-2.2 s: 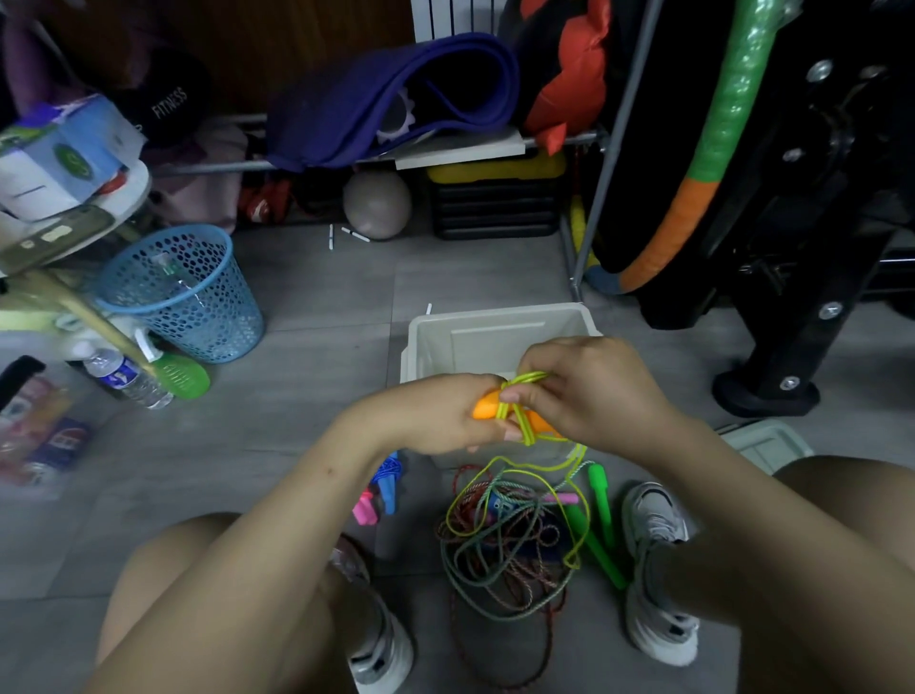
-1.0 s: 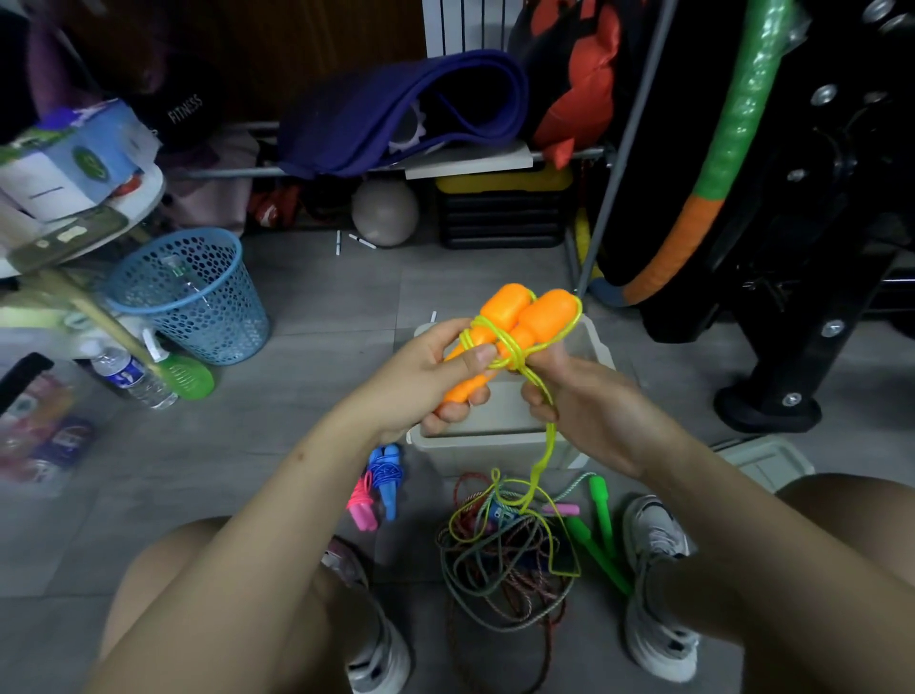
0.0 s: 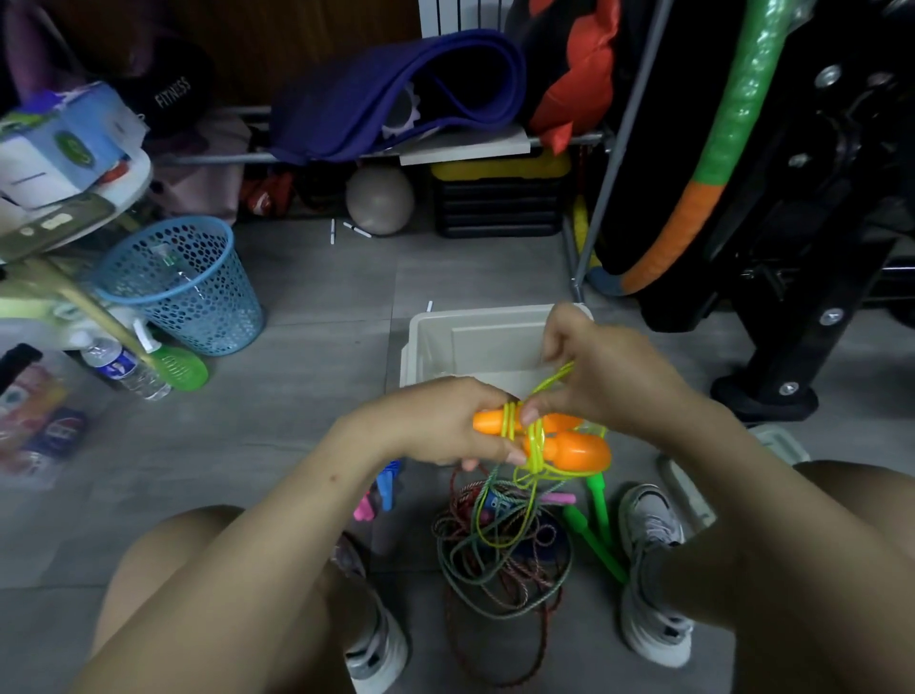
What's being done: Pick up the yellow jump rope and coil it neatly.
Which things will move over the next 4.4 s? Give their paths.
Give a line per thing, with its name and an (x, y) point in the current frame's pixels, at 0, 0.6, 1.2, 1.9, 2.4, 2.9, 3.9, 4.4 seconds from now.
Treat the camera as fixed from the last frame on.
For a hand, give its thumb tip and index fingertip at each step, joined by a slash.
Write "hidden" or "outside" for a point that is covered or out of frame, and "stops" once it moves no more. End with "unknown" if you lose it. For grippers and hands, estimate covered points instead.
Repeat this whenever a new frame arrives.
yellow jump rope with orange handles: (536, 439) (525, 427) (508, 352) (511, 403) (536, 437) (513, 391) (505, 348) (545, 405)
left hand: (526, 456)/(509, 442) (499, 462)/(497, 446) (503, 356)/(515, 323) (509, 422)/(529, 372) (539, 458)/(510, 447) (502, 398)/(519, 324) (505, 349)/(500, 316) (535, 390)/(555, 372)
right hand: (510, 412)/(545, 355) (551, 358)/(512, 386) (493, 384)/(497, 410) (517, 386)/(523, 377) (510, 394)/(536, 378) (557, 318)/(497, 371) (500, 393)/(504, 424) (536, 352)/(535, 367)

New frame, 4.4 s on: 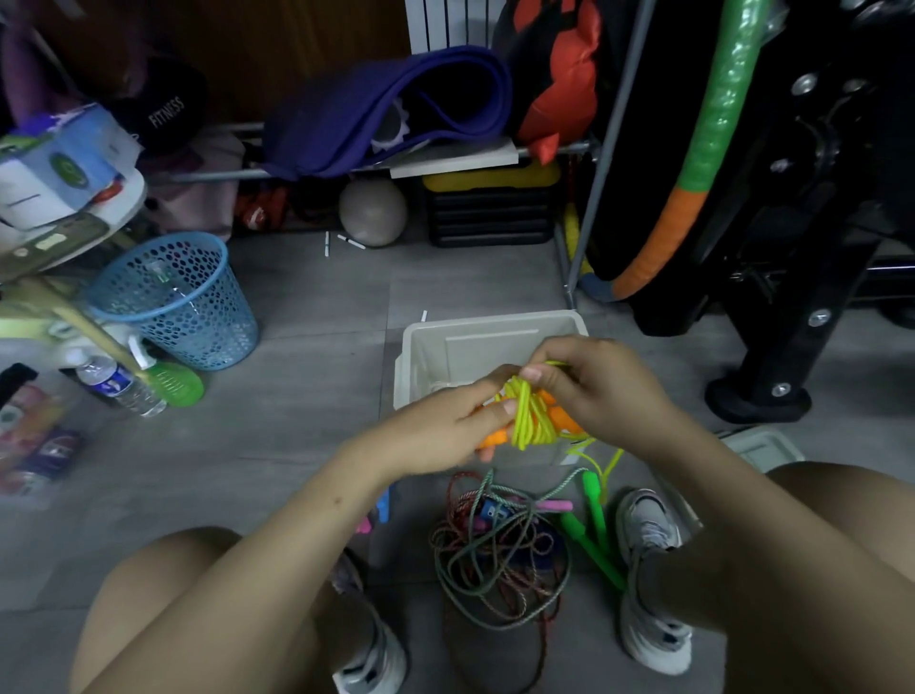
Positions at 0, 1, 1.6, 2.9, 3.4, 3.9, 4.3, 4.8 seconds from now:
yellow jump rope with orange handles: (530, 414) (524, 420) (498, 365) (494, 349) (506, 361) (515, 354) (512, 355) (484, 325)
left hand: (521, 399)/(541, 381) (513, 427)/(518, 361) (481, 360)/(467, 365) (476, 338)/(485, 339) (481, 333)/(490, 367) (485, 357)/(496, 387) (492, 346)/(470, 372) (470, 344)/(463, 340)
right hand: (519, 363)/(520, 376) (550, 327)/(504, 381) (595, 322)/(466, 373) (489, 370)/(516, 421) (488, 381)/(491, 409) (503, 373)/(493, 406) (493, 374)/(521, 430) (496, 386)/(484, 403)

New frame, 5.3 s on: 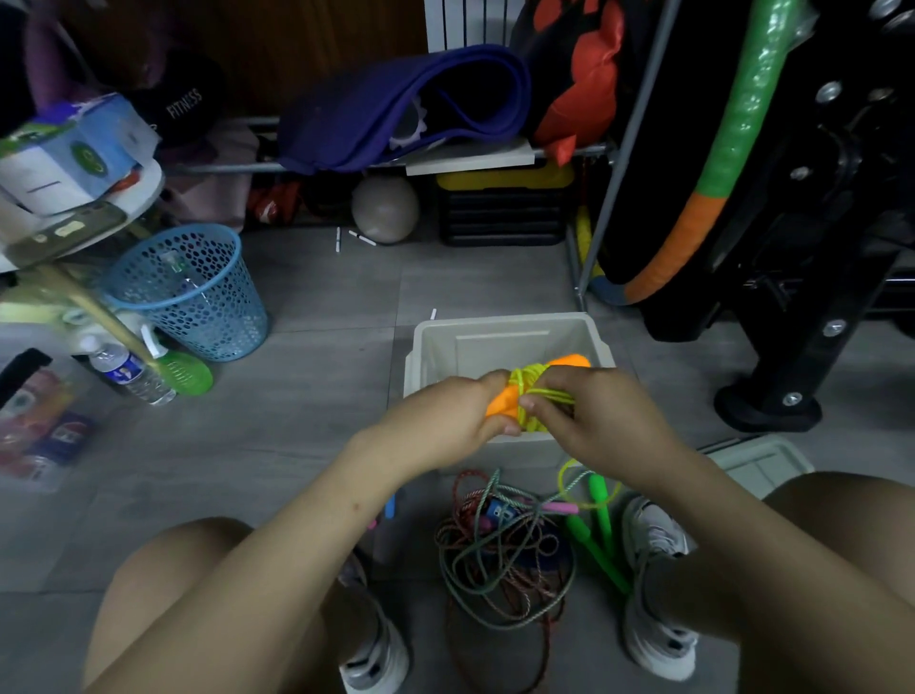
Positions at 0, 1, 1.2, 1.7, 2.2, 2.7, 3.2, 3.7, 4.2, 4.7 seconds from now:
yellow jump rope with orange handles: (529, 393) (556, 429) (541, 410) (517, 347) (531, 339) (538, 345) (520, 320) (509, 308) (519, 325) (538, 422)
left hand: (521, 422)/(508, 390) (546, 440)/(549, 353) (526, 409)/(540, 372) (490, 338)/(499, 323) (515, 346)/(513, 307) (522, 358)/(524, 313) (507, 335)/(499, 293) (487, 318)/(481, 298) (506, 335)/(500, 299) (528, 429)/(553, 389)
right hand: (521, 399)/(535, 404) (537, 378)/(532, 387) (547, 345)/(516, 381) (603, 309)/(487, 359) (517, 374)/(511, 387) (516, 388)/(524, 389) (518, 381)/(499, 359) (508, 389)/(496, 383) (518, 357)/(532, 361) (531, 437)/(555, 381)

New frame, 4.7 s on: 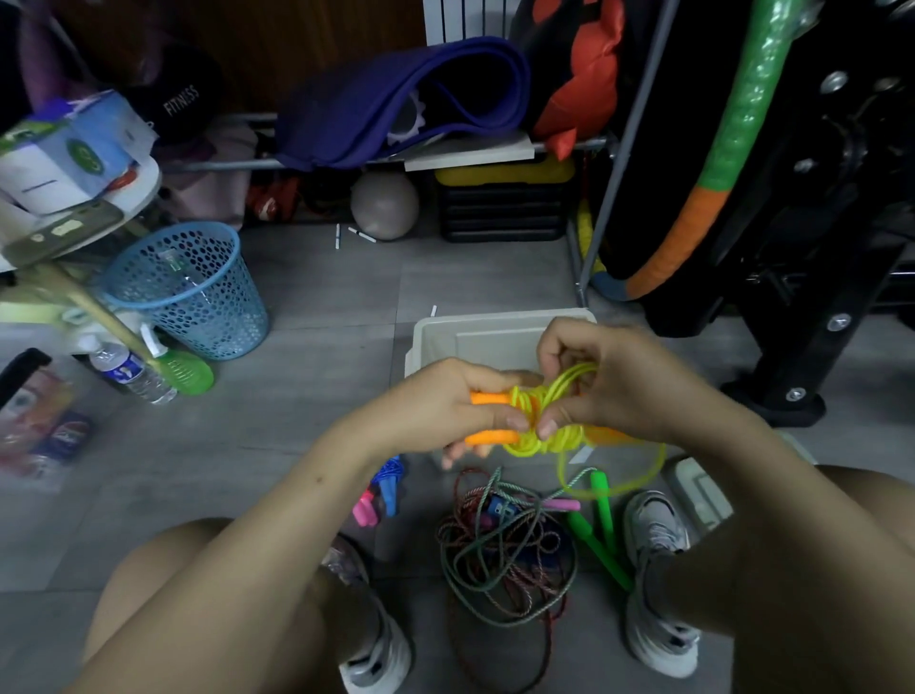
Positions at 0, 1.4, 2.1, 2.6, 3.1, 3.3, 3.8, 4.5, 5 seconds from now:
yellow jump rope with orange handles: (538, 421) (505, 350) (522, 349) (509, 432) (527, 459) (524, 439) (519, 415) (532, 347) (520, 376)
left hand: (527, 428)/(553, 387) (495, 371)/(491, 324) (521, 378)/(510, 324) (506, 448)/(529, 400) (499, 474)/(542, 399) (499, 466)/(509, 405) (511, 413)/(522, 399) (542, 371)/(527, 322) (510, 355)/(516, 341)
right hand: (530, 436)/(554, 380) (605, 320)/(498, 352) (523, 362)/(511, 405) (506, 448)/(516, 422) (515, 456)/(504, 444) (505, 457)/(497, 415) (529, 445)/(510, 376) (531, 355)/(545, 288) (531, 363)/(517, 304)

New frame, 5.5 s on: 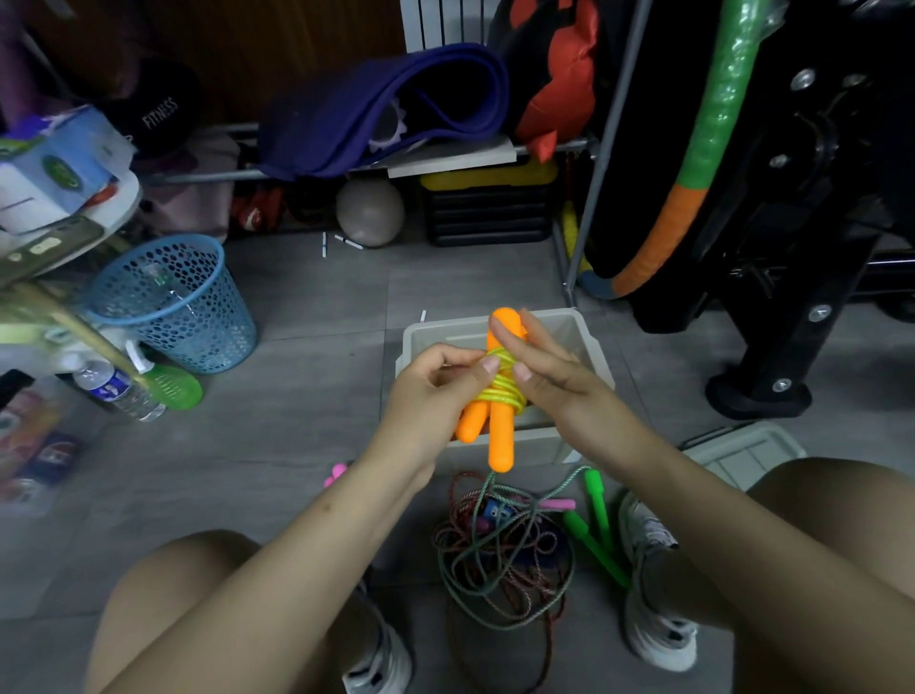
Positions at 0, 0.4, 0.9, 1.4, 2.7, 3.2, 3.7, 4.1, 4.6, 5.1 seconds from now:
yellow jump rope with orange handles: (500, 384) (510, 367) (506, 381) (512, 368) (516, 386) (501, 372) (511, 370) (494, 371) (494, 362) (394, 414)
left hand: (494, 358)/(490, 361) (509, 358)/(502, 342) (497, 392)/(485, 380) (504, 355)/(496, 353) (500, 378)/(493, 360) (491, 363)/(483, 357) (500, 360)/(481, 351) (487, 368)/(482, 365) (468, 357)/(465, 362) (401, 396)/(399, 397)
right hand: (501, 365)/(489, 316) (518, 353)/(531, 300) (495, 381)/(509, 307) (511, 355)/(516, 313) (517, 357)/(504, 341) (503, 357)/(499, 324) (514, 355)/(519, 314) (498, 375)/(504, 315) (491, 391)/(507, 310) (406, 431)/(412, 371)

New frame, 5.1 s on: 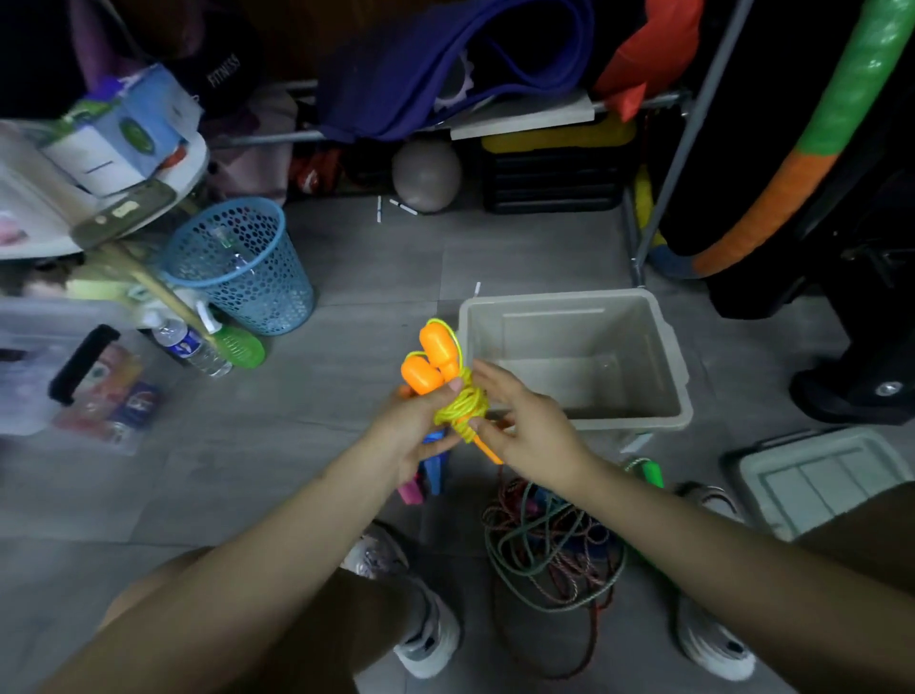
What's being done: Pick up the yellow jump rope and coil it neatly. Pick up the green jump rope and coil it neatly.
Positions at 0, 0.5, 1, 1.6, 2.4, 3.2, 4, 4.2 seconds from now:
yellow jump rope with orange handles: (456, 401) (376, 452) (373, 464) (369, 471) (369, 471) (369, 471) hidden hidden
green jump rope: (646, 478) (646, 478) (646, 478) (646, 478) (646, 478) (629, 517) (611, 447) (534, 377)
left hand: (462, 382)/(461, 383) (387, 450)/(381, 461) (379, 460)/(370, 462) (419, 476)/(393, 455) (560, 497)/(551, 497) (575, 473)/(573, 479) (654, 438)/(661, 412) (566, 306)/(583, 317)
right hand: (468, 419)/(475, 357) (429, 469)/(432, 449) (417, 474)/(438, 449) (454, 486)/(466, 460) (605, 518)/(609, 513) (617, 491)/(620, 485) (690, 365)/(635, 374) (682, 382)/(678, 425)

